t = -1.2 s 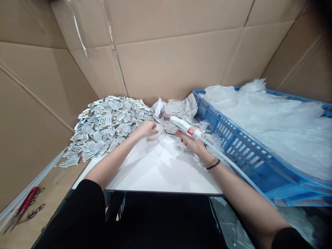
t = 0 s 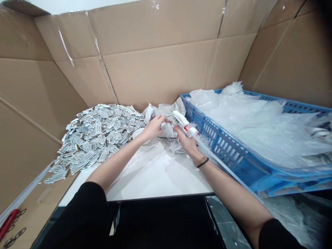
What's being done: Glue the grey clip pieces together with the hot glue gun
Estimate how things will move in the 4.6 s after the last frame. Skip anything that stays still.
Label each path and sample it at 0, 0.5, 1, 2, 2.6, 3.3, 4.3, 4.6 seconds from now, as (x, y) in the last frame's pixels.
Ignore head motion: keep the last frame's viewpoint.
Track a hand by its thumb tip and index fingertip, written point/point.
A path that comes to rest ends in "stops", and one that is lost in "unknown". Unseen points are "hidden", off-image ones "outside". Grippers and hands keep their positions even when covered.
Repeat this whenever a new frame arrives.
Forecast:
white hot glue gun: (184, 125) (181, 127) (175, 130) (162, 137) (161, 141) (152, 126) hidden hidden
clear plastic bag: (167, 129) (153, 158) (160, 155) (158, 162) (149, 159) (142, 143) (231, 112) (274, 97)
left hand: (161, 130)/(167, 124) (143, 163)/(149, 158) (155, 158)/(151, 154) (151, 160)/(146, 160) (147, 150)/(144, 153) (131, 136)/(146, 138) (150, 151)/(147, 142) (151, 155)/(150, 144)

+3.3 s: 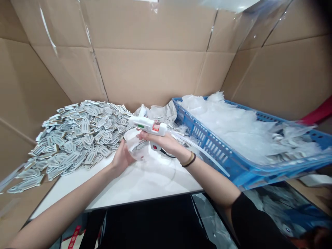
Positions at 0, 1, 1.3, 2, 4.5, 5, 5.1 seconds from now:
white hot glue gun: (149, 127) hidden hidden (176, 124) (169, 130) stops
clear plastic bag: (136, 144) (218, 118) (251, 107) hidden hidden hidden hidden
grey clip piece: hidden (140, 147) (143, 150) (141, 151) (145, 153) stops
grey clip piece: hidden (138, 154) (142, 155) (145, 160) stops
left hand: (125, 137)/(139, 139) (143, 152)/(140, 143) (144, 156)/(143, 145) (140, 152)/(140, 155) (135, 135)/(137, 134) (140, 154)/(139, 155) (139, 154)/(139, 154)

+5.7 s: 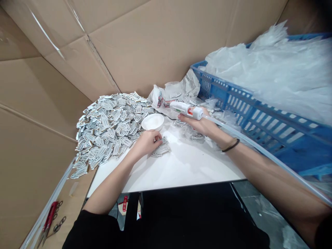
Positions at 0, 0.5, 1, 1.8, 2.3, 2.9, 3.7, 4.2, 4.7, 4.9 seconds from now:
white hot glue gun: (187, 111) (187, 111) (187, 111) (186, 111) (186, 112) (185, 112) (187, 110) (186, 113) (183, 116) (183, 116)
grey clip piece: (163, 141) (163, 141) (163, 141) (163, 141) (163, 144) (163, 148) (165, 150) (160, 135) stops
left hand: (161, 142)/(161, 141) (159, 133)/(159, 136) (152, 127)/(153, 130) (147, 123)/(149, 121) (166, 149)/(173, 154) (167, 154)/(170, 153) (165, 153)/(165, 148) (168, 136)/(163, 128) stops

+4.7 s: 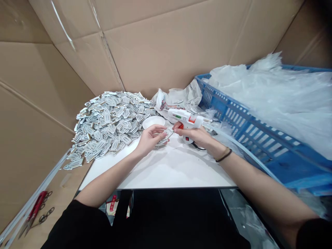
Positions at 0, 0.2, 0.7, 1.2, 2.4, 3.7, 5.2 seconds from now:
white hot glue gun: (186, 120) (186, 121) (185, 124) hidden (180, 130) (187, 124) (181, 131)
grey clip piece: (164, 133) (165, 135) (158, 133) (155, 129) (156, 130) (156, 125) (157, 127)
left hand: (170, 134)/(166, 130) (170, 136)/(165, 131) (160, 125)/(158, 131) (158, 129)/(159, 126) (158, 124)/(158, 129) (157, 125)/(152, 129) (159, 126)/(157, 131)

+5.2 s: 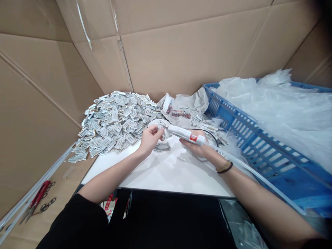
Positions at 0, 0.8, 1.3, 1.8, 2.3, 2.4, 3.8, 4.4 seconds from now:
white hot glue gun: (187, 136) (191, 132) (200, 125) (199, 125) (198, 126) (199, 126) (197, 126) (185, 135)
grey clip piece: (162, 129) (165, 131) (155, 126) hidden hidden hidden hidden hidden
grey clip piece: (162, 147) (162, 147) (162, 147) (162, 147) (162, 147) (162, 147) (163, 145) (160, 133)
left hand: (166, 129)/(163, 134) (166, 131)/(164, 135) (156, 128)/(151, 130) (132, 103)/(135, 100) (161, 131)/(163, 130) (160, 130)/(162, 130) (163, 147)/(160, 144) (165, 130)/(161, 130)
right hand: (180, 139)/(189, 143) (180, 137)/(188, 142) (185, 130)/(186, 134) (185, 129)/(187, 134) (185, 130)/(186, 134) (185, 130)/(186, 134) (186, 129)/(186, 132) (178, 139)/(186, 142)

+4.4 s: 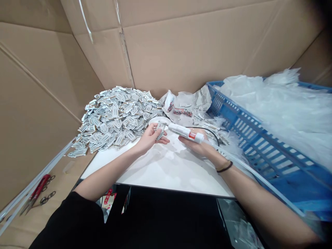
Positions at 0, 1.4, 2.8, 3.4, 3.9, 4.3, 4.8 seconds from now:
white hot glue gun: (186, 133) (186, 135) (185, 135) (185, 134) (197, 127) (190, 131) (185, 136)
right hand: (179, 137)/(186, 141) (180, 138)/(188, 142) (180, 138)/(187, 143) (181, 138)/(189, 142) (185, 130)/(193, 137) (182, 135)/(191, 140) (180, 140)/(189, 143)

